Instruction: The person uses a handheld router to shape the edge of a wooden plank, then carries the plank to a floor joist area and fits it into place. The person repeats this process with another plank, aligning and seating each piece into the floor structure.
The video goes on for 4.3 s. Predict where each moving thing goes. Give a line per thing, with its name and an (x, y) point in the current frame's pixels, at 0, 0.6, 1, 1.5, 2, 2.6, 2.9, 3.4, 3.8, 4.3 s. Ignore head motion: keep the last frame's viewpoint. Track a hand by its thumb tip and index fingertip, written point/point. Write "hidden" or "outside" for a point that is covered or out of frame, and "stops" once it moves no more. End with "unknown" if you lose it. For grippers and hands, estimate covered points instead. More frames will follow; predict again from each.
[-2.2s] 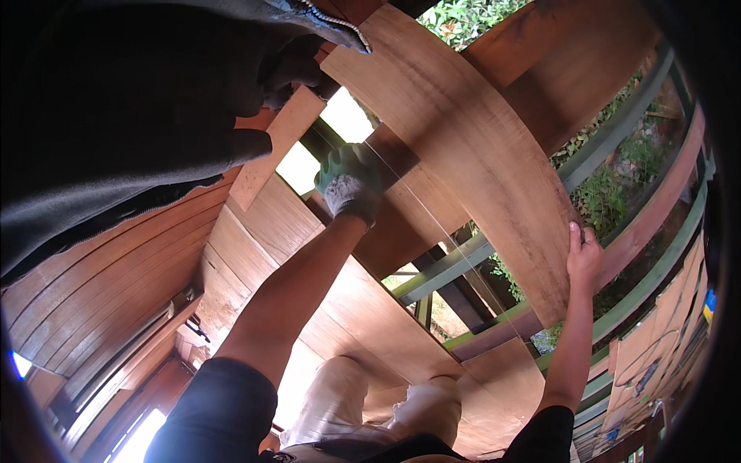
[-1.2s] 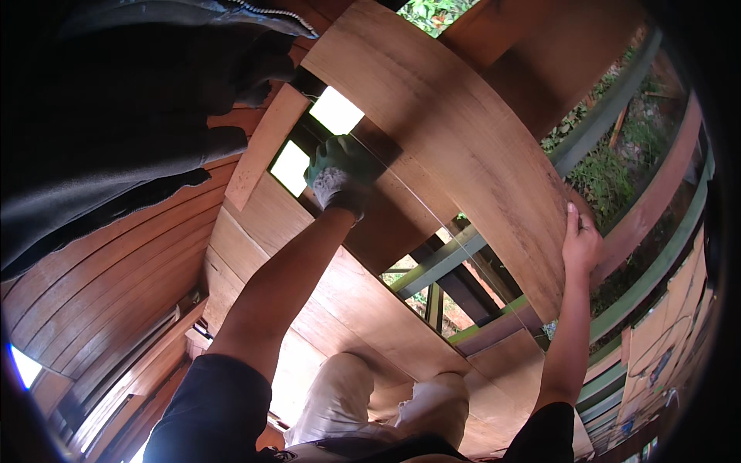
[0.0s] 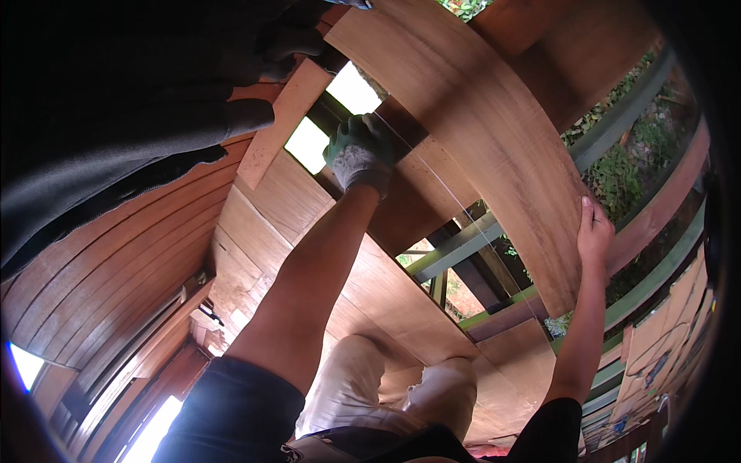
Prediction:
wide brown wooden plank: (489, 123) (489, 122) (490, 120) (485, 126) (485, 127) (487, 128) (540, 155) (543, 145) (547, 143) (617, 113)
right hand: (586, 198)/(586, 202) (583, 197)/(583, 201) (583, 192)/(584, 197) (580, 192)/(584, 206) (585, 196)/(586, 209) (590, 204)/(592, 217) (621, 247)/(618, 255) (631, 228)/(643, 229) (546, 235)/(575, 187) (653, 211)/(660, 201)

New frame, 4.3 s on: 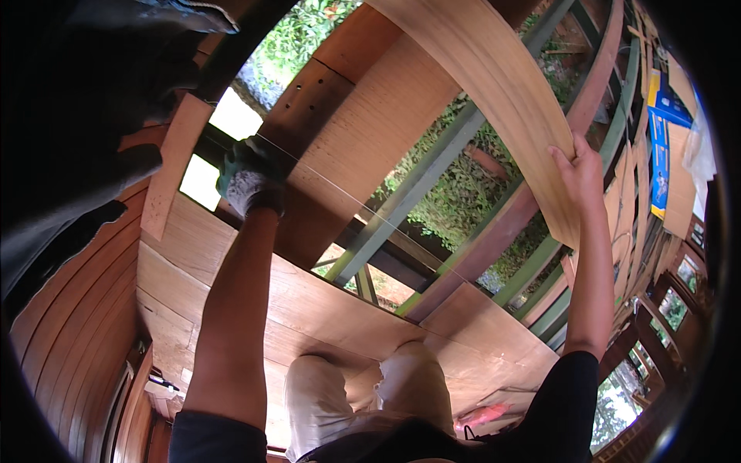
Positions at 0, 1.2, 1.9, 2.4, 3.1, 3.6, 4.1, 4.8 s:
wide brown wooden plank: (498, 75) (431, 127) (381, 114) (378, 116) (366, 125) (360, 124) (360, 126) (351, 138)
right hand: (553, 151)/(559, 140) (454, 208)/(469, 189) (459, 118)/(470, 138) (450, 110)/(463, 130) (436, 115)/(446, 123) (425, 116)/(440, 122) (421, 108)/(431, 120) (409, 109)/(423, 128)

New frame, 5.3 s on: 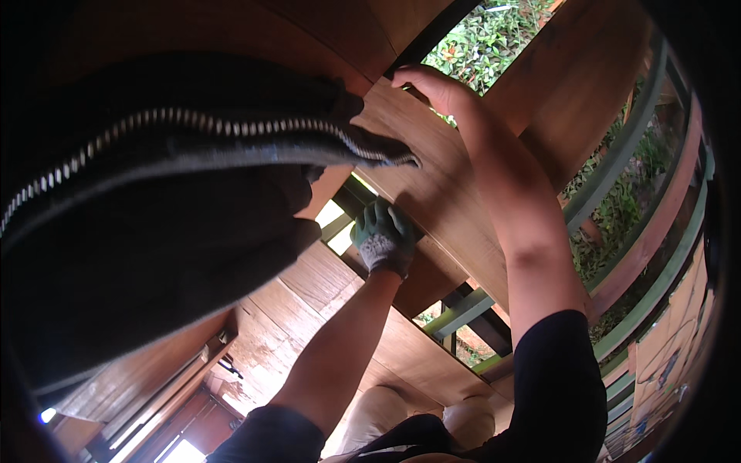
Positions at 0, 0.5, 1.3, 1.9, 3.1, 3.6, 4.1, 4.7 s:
wide brown wooden plank: (449, 203) (436, 179) (468, 206) (563, 213) (539, 399) (492, 440) outside outside
left hand: (395, 209)/(385, 203) (399, 217)/(388, 219) (393, 208)/(383, 203) (395, 203)/(386, 196) (390, 179)/(382, 175) (406, 362)/(432, 353) outside outside
right hand: (390, 79)/(388, 83) (376, 91)/(372, 96) (513, 208)/(529, 213) (587, 282)/(600, 284) (552, 440)/(560, 430) (483, 461)/(496, 454) (472, 455)/(483, 458) outside

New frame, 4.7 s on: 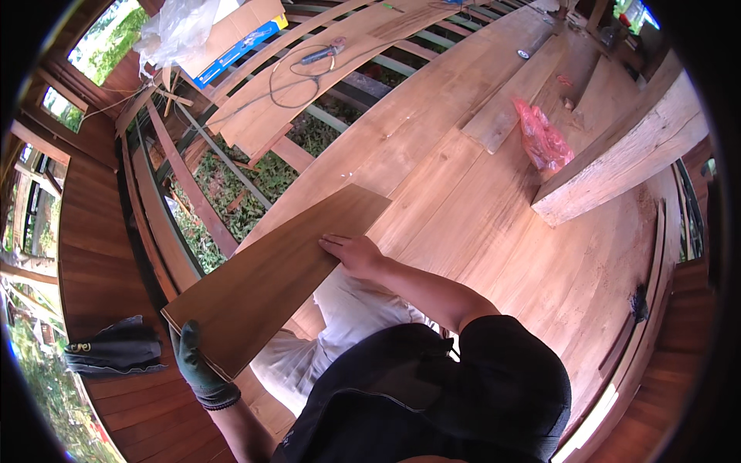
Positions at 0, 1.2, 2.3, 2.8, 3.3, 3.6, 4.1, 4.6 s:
wide brown wooden plank: (280, 278) outside (556, 292) (558, 88) outside outside outside outside
left hand: (187, 329)/(186, 305) outside (249, 356)/(256, 356) (273, 209)/(270, 239) outside/(306, 12) outside outside outside
right hand: (340, 256)/(320, 240) outside unknown

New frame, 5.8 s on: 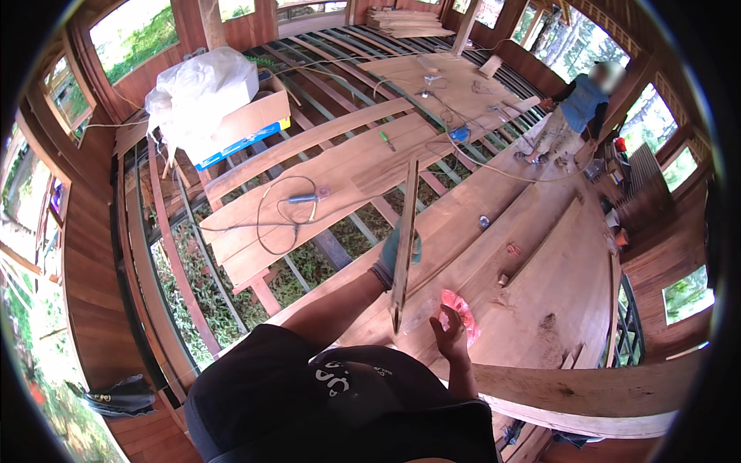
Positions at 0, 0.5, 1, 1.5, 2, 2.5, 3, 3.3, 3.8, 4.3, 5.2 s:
wide brown wooden plank: (405, 243) (398, 265) (405, 292) (403, 306) (403, 324) (359, 317) (273, 384) (257, 401) (275, 355) (244, 368) (195, 385)
left hand: (398, 224)/(420, 244) (386, 227)/(404, 245) (375, 235)/(385, 248) (368, 266)/(374, 274) (379, 320)/(382, 318) (336, 352)/(344, 343) (275, 414)/(265, 407) (267, 421)/(256, 407) outside/(287, 458) outside (162, 437)/(169, 438)
right hand: (433, 320)/(444, 307) (432, 330)/(440, 317) (410, 353)/(427, 321) (419, 334)/(421, 331) (432, 334)/(441, 338) (404, 309)/(404, 297) (339, 352)/(331, 332) (300, 370)/(314, 354) (299, 341)/(315, 326) (320, 345)/(337, 336) (224, 415)/(237, 418)

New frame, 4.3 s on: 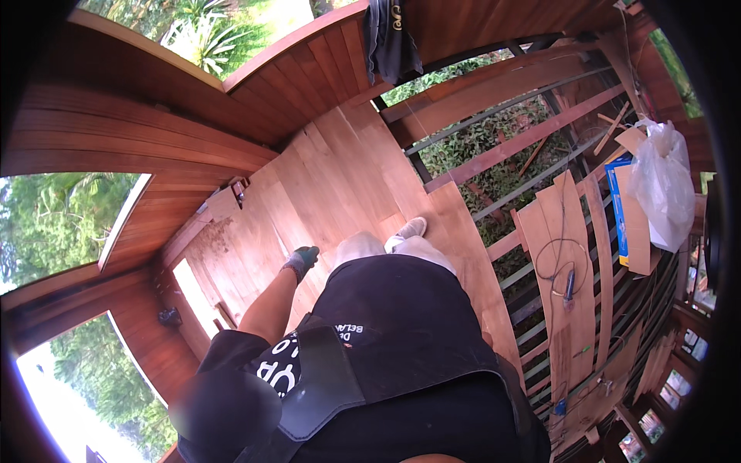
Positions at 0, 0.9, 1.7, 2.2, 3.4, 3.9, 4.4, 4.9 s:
wide brown wooden plank: (476, 264) (459, 196) (412, 209) (443, 231) (516, 413) (527, 436) outside outside
left hand: (318, 248)/(316, 251) (344, 93)/(341, 98) (406, 225)/(408, 234) (434, 215)/(438, 227) (537, 395)/(531, 394) (544, 421)/(540, 421) (529, 439)/(526, 437) (555, 389)/(552, 389)
right hand: (474, 326)/(477, 338) (439, 252)/(436, 268) (375, 265)/(386, 272) (376, 347)/(375, 343) (454, 456)/(457, 451) outside/(480, 462) outside outside

